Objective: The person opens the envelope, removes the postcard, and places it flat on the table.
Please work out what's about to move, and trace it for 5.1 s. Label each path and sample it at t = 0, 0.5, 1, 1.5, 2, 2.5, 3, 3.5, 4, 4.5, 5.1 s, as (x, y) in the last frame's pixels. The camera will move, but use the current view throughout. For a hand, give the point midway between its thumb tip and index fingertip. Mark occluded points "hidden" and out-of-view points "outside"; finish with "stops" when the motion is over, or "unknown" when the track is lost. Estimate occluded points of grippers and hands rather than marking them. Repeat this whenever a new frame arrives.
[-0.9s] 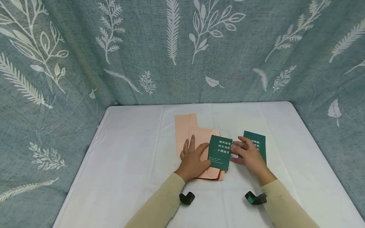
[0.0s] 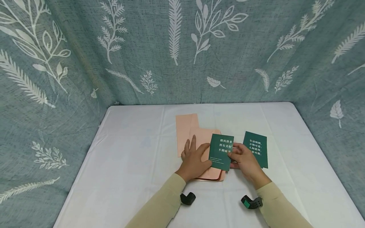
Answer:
green postcard with white text: (221, 152) (226, 150) (236, 148) (249, 148) (253, 150) stops
left hand: (202, 151) (201, 151) (201, 152) (201, 151) (201, 151) (201, 152) (202, 151) (196, 143) (172, 132) stops
right hand: (220, 147) (226, 145) (237, 145) (251, 144) (255, 146) (256, 143) (211, 149) (205, 155) stops

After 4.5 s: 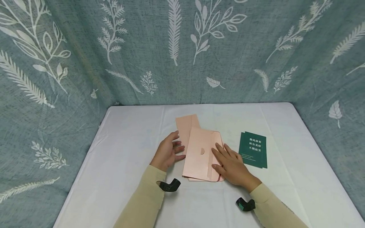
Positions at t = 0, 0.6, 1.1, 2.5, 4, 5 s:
pink envelope: (189, 136) (194, 135) (195, 135) (175, 126) (200, 154) (202, 154)
left hand: (171, 133) (173, 133) (179, 135) (158, 129) (182, 149) (194, 155)

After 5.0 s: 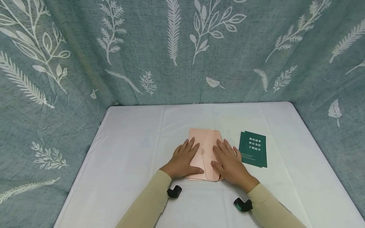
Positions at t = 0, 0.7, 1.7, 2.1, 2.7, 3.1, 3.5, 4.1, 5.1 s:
right hand: (204, 152) (196, 154) (197, 154) (197, 154) (199, 153) (201, 154) (206, 152) (211, 149) (212, 151)

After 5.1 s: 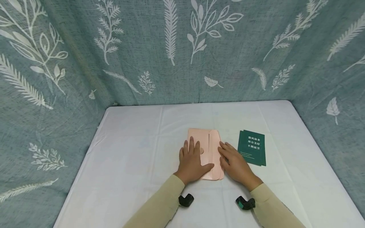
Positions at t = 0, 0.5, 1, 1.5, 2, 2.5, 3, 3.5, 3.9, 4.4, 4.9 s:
right hand: (211, 151) (210, 151) (210, 151) (206, 146) (200, 146) (199, 146) (199, 147) stops

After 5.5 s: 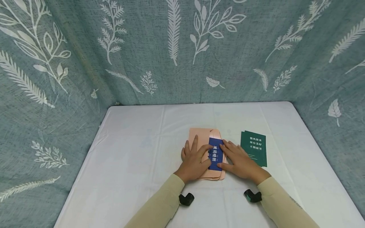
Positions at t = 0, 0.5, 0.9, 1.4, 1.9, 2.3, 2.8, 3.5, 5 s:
blue postcard with white text: (215, 154) (216, 154) (217, 152) (218, 151) (219, 151) (219, 151) (220, 151) (226, 149) (252, 149)
right hand: (210, 153) (213, 153) (215, 152) (223, 140) (220, 142) (217, 145) (219, 145) (228, 144) (254, 145)

